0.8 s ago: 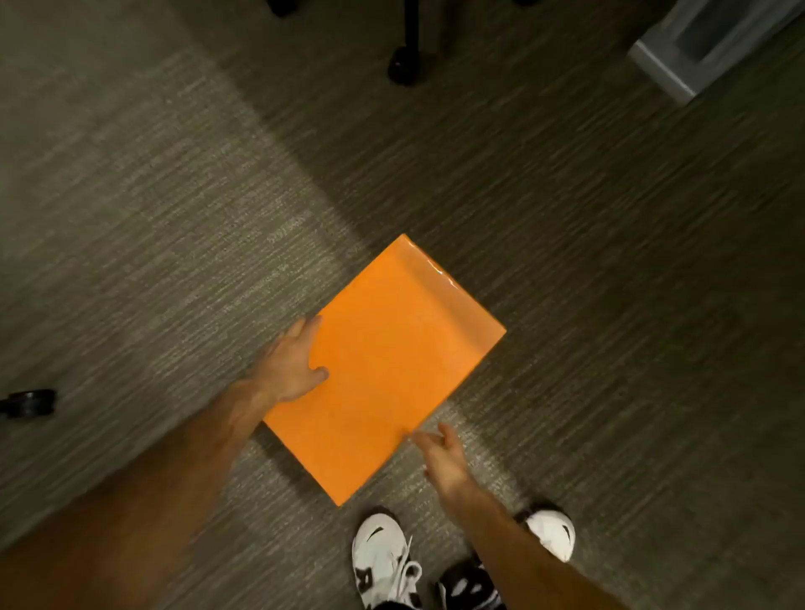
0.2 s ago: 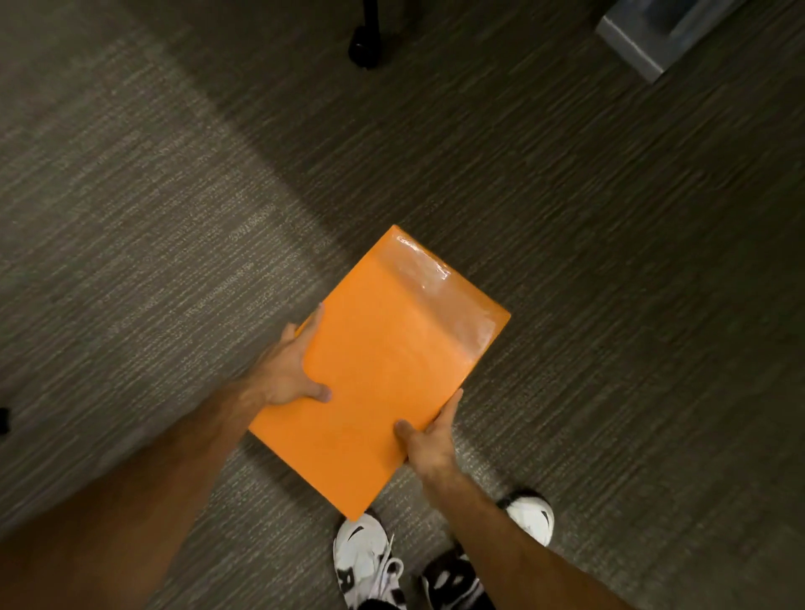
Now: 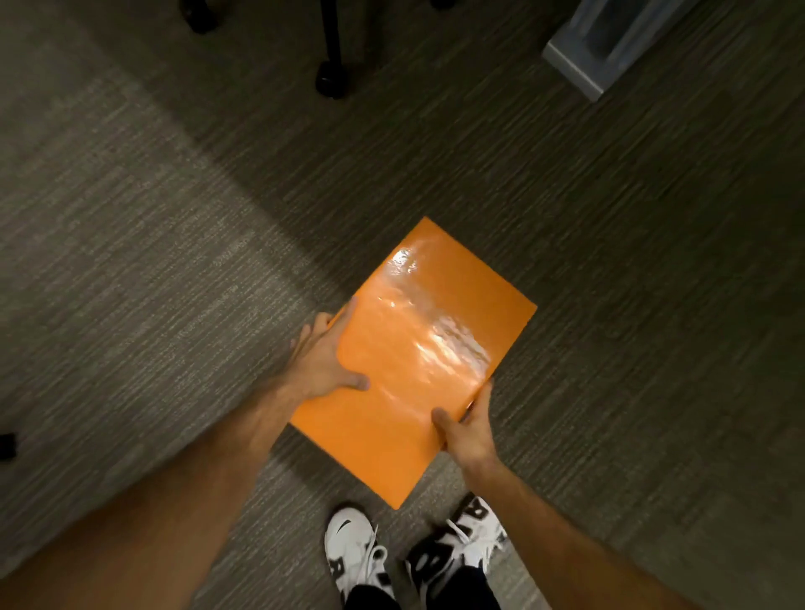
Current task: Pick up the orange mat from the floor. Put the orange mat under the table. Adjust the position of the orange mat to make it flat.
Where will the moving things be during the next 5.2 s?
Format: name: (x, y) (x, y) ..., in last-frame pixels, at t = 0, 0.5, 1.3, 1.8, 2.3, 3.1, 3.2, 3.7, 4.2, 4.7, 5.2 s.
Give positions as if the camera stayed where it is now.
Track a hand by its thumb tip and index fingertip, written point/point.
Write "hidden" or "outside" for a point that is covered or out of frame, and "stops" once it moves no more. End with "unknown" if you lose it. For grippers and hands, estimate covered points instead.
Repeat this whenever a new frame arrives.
orange box-shaped mat: (413, 358) (587, 218) (599, 203) (602, 198) (600, 195) (633, 169) (646, 157) (669, 138) (664, 142) stops
left hand: (372, 387)/(353, 293) (533, 254)/(508, 130) (565, 219)/(563, 157) (549, 266)/(577, 216) (546, 270)/(573, 217) (575, 238)/(611, 183) (587, 227)/(624, 172) (644, 168)/(655, 125) (631, 141)/(604, 111) (625, 140)/(601, 122) (626, 140)/(604, 123)
right hand: (433, 407)/(489, 377) (618, 291)/(677, 252) (614, 229)/(652, 218) (561, 252)/(591, 228) (538, 270)/(577, 244) (573, 233)/(611, 211) (586, 220)/(625, 197) (646, 179)/(664, 159) (662, 174)/(703, 177) (649, 180)/(708, 172) (649, 179)/(708, 171)

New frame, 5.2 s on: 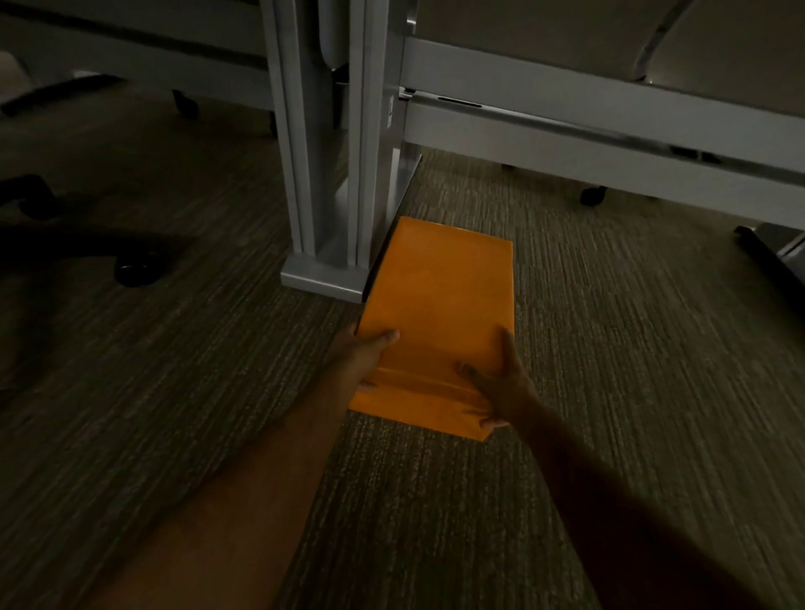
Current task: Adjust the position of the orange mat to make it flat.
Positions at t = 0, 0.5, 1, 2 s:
orange box-shaped mat: (439, 318) (430, 321) (416, 302) (423, 294)
left hand: (402, 331)/(371, 322) (387, 333)/(359, 325) (374, 310)/(346, 307) (391, 344)/(377, 305)
right hand: (455, 365)/(508, 323) (440, 372)/(495, 328) (424, 346)/(477, 309) (409, 356)/(441, 312)

